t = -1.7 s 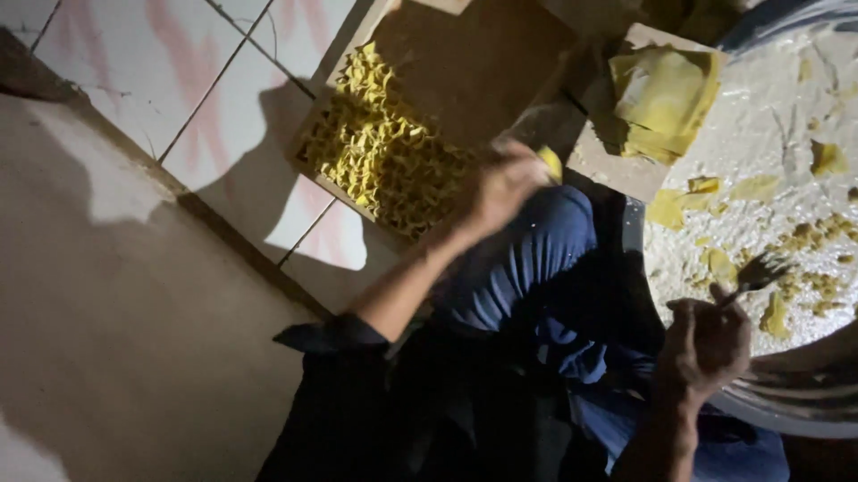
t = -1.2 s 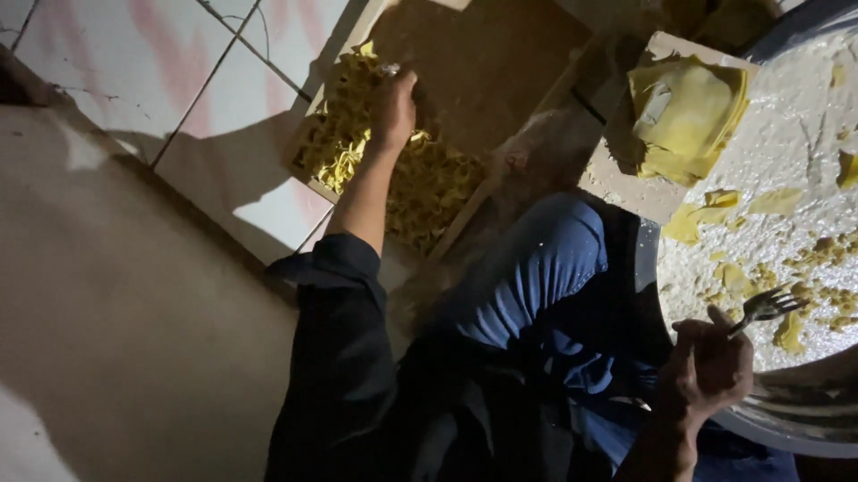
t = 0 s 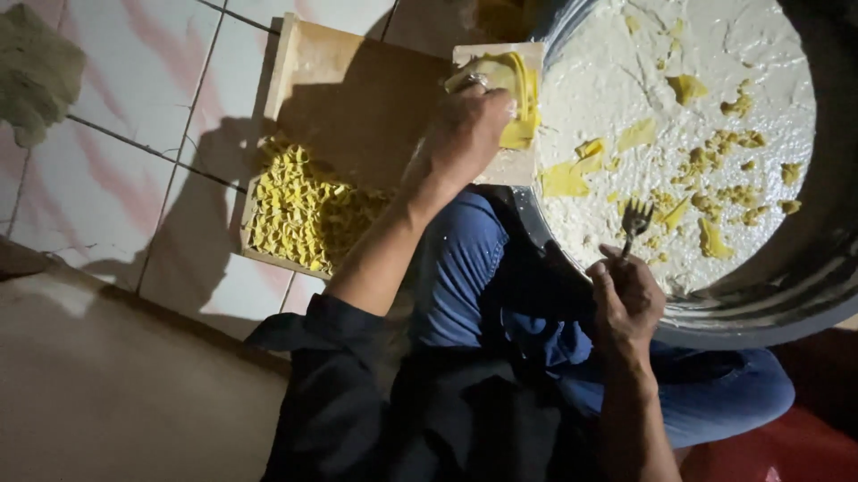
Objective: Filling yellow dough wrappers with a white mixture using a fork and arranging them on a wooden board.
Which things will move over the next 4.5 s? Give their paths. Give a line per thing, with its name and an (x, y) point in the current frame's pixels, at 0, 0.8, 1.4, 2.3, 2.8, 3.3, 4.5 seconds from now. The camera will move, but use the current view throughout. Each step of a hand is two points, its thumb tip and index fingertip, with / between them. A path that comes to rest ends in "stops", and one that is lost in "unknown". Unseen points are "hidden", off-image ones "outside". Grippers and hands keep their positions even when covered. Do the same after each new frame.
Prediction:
metal fork: (629, 241) (618, 201) (565, 64) (744, 145) (790, 157) (698, 289) (680, 258)
yellow dough wrapper: (499, 86) (496, 88) (440, 47) (662, 216) (678, 206) (631, 188) (616, 203)
left hand: (501, 115)/(502, 115) (503, 117)/(501, 122) (420, 44)/(427, 38) (663, 207)/(654, 181) (678, 214)/(670, 200) (635, 176)/(594, 202) (600, 183)/(617, 190)
right hand: (599, 266)/(603, 255) (587, 223)/(588, 229) (537, 103)/(534, 109) (675, 191)/(692, 180) (729, 196)/(728, 186) (710, 293)/(695, 286) (696, 311)/(695, 276)

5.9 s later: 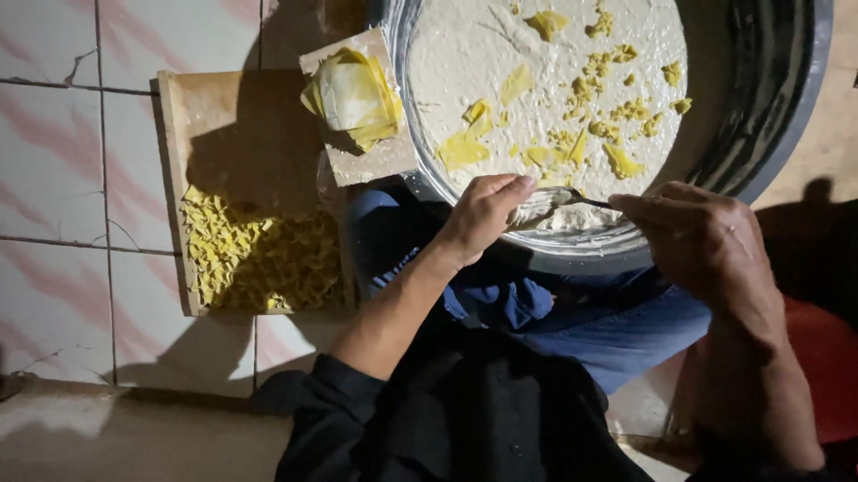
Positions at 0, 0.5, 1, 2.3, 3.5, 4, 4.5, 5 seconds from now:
metal fork: (590, 202) (557, 210) (603, 217) (558, 211) (594, 229) (580, 193) (582, 193) (559, 203)
yellow dough wrapper: (526, 208) (510, 179) (483, 182) (497, 172) (519, 206) (527, 205) (511, 198) (513, 207)
left hand: (529, 180)/(538, 188) (490, 151)/(512, 147) (471, 151)/(483, 157) (464, 146)/(482, 146) (500, 178)/(502, 193) (513, 182)/(527, 179) (482, 170)/(494, 169) (498, 173)/(507, 175)
right hand: (632, 208)/(613, 202) (592, 234)/(584, 224) (651, 239)/(617, 223) (582, 238)/(574, 232) (534, 229)/(554, 215) (541, 216)/(559, 226) (537, 216)/(551, 199) (530, 210)/(535, 205)

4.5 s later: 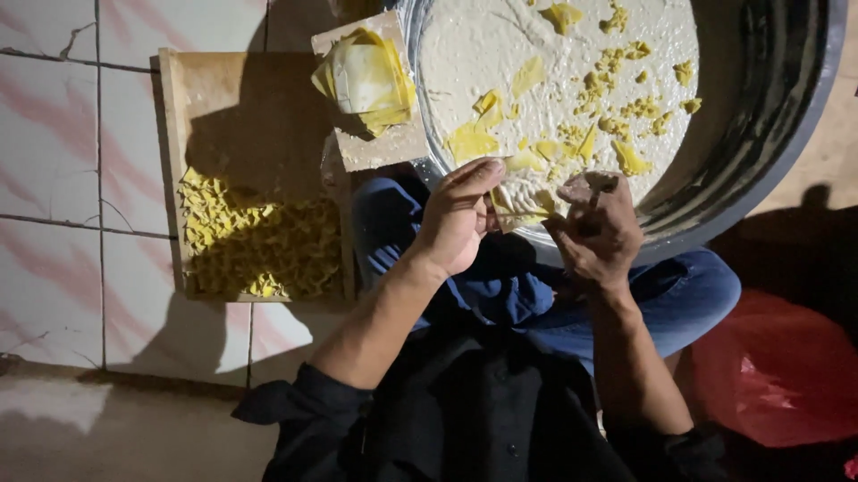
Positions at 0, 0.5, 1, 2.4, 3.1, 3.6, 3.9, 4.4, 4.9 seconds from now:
metal fork: (594, 193) (571, 202) (599, 185) (612, 195) (628, 165) (617, 153) (617, 160) (681, 164) (608, 173)
yellow dough wrapper: (523, 195) (525, 205) (533, 203) (546, 221) (553, 207) (547, 211) (550, 226) (538, 234) (327, 203)
left hand: (495, 166)/(506, 166) (511, 170)/(519, 172) (511, 212)/(516, 174) (534, 221)/(533, 218) (534, 209)/(533, 210) (540, 217)/(557, 187) (536, 232)/(548, 223) (524, 237)/(531, 229) (326, 212)/(325, 206)
right hand: (548, 214)/(563, 197) (541, 208)/(546, 203) (559, 209)/(577, 195) (550, 232)/(594, 162) (561, 221)/(622, 152) (556, 213)/(611, 151) (578, 205)/(589, 169) (598, 174)/(618, 186) (581, 194)/(585, 197)

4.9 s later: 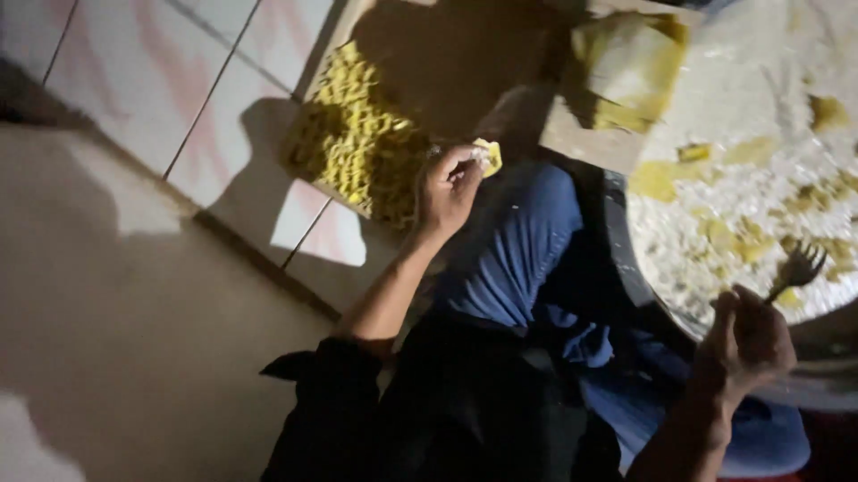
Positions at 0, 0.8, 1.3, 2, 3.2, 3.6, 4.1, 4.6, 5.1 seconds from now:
metal fork: (779, 289) (776, 288) (735, 308) (734, 295) (836, 254) outside (704, 309) (701, 307) (752, 300)
yellow dough wrapper: (626, 67) (626, 67) (626, 67) (630, 58) (765, 273) (801, 253) (760, 211) (756, 210) (722, 226)
left hand: (481, 165)/(483, 158) (388, 104)/(398, 85) (449, 76)/(455, 54) (640, 61)/(633, 70) (761, 270)/(781, 251) (806, 265)/(794, 255) (760, 185)/(761, 197) (756, 192)/(761, 192) (717, 200)/(706, 200)
right hand: (735, 292)/(733, 296) (735, 294)/(729, 296) (732, 295)/(710, 329) (717, 290)/(705, 284) (760, 282)/(791, 257) (839, 304)/(849, 274) (711, 316)/(687, 314) (699, 322)/(689, 323) (762, 351)/(754, 324)

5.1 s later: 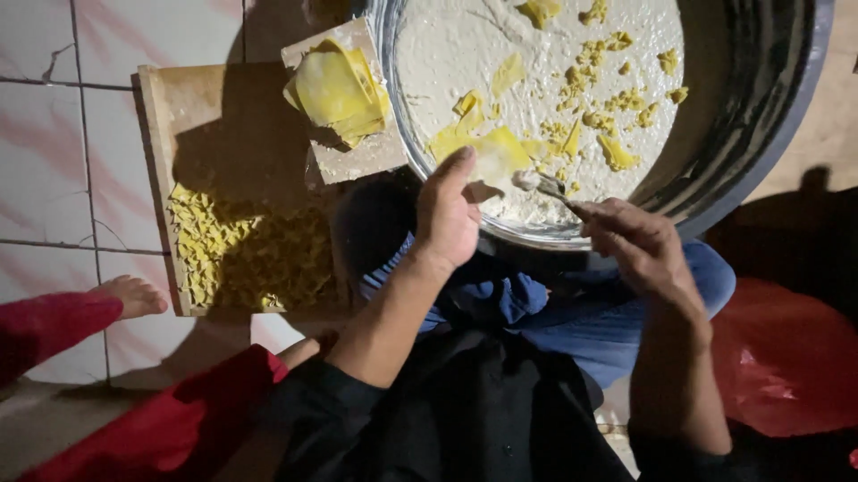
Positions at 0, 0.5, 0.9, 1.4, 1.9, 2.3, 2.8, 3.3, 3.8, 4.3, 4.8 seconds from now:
metal fork: (563, 198) (578, 197) (545, 201) (581, 193) (573, 210) (571, 212) (585, 210) (566, 210) (569, 225) (590, 205) (576, 199)
yellow dough wrapper: (493, 161) (491, 143) (493, 154) (517, 190) (511, 178) (493, 169) (490, 167) (493, 160) (494, 155) (507, 172) (495, 172)
left hand: (467, 148)/(477, 145) (459, 136)/(478, 137) (463, 139)/(485, 137) (505, 166)/(518, 159) (489, 156)/(488, 188) (468, 150)/(471, 171) (458, 149)/(469, 159) (462, 151)/(483, 154) (459, 152)/(466, 139) (480, 158)/(492, 174) (457, 150)/(468, 167)
right hand: (595, 235)/(579, 216) (592, 237)/(582, 213) (588, 230)/(573, 218) (613, 203)/(601, 197) (605, 227)/(594, 216) (595, 219)/(592, 229) (600, 233)/(590, 216) (592, 240)/(582, 226) (594, 243)/(582, 231) (629, 219)/(618, 216) (593, 207)/(586, 203)

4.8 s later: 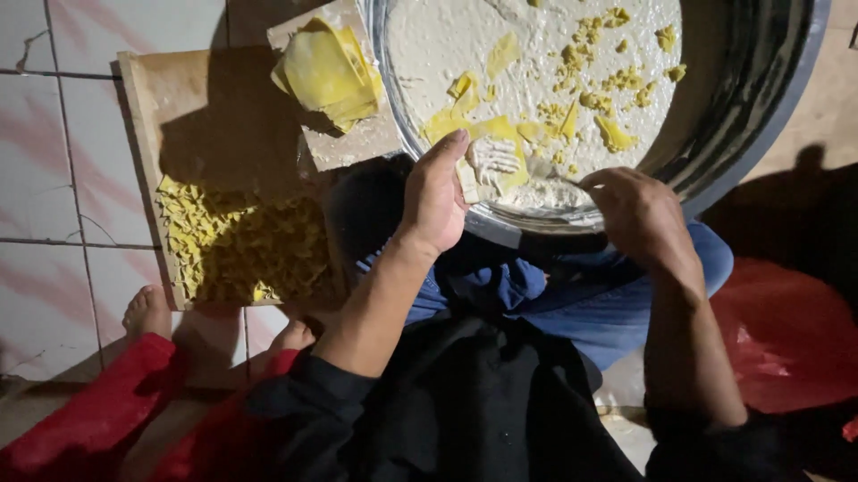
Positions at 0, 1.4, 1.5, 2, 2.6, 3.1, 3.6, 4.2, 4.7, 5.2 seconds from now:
metal fork: (574, 183) (579, 183) (584, 185) (600, 192) (600, 193) (630, 183) (629, 184) (620, 192) (595, 152) (594, 144)
yellow dough wrapper: (492, 158) (505, 184) (500, 182) (484, 161) (516, 190) (536, 189) (558, 201) (546, 208) (536, 186) (537, 192)
left hand: (453, 136)/(464, 153) (494, 155)/(498, 179) (486, 151)/(472, 182) (450, 134)/(480, 136) (492, 155)/(509, 164) (509, 226)/(520, 166) (536, 206)/(538, 195) (529, 204)/(531, 206) (532, 199)/(527, 187) (522, 207)/(533, 186)
right hand: (592, 192)/(584, 188) (611, 191)/(601, 187) (618, 194)/(604, 194) (624, 214)/(619, 203) (545, 203)/(555, 189) (568, 201)/(596, 190) (566, 211)/(584, 200) (549, 201)/(588, 158) (558, 194)/(584, 152) (550, 195)/(567, 164)

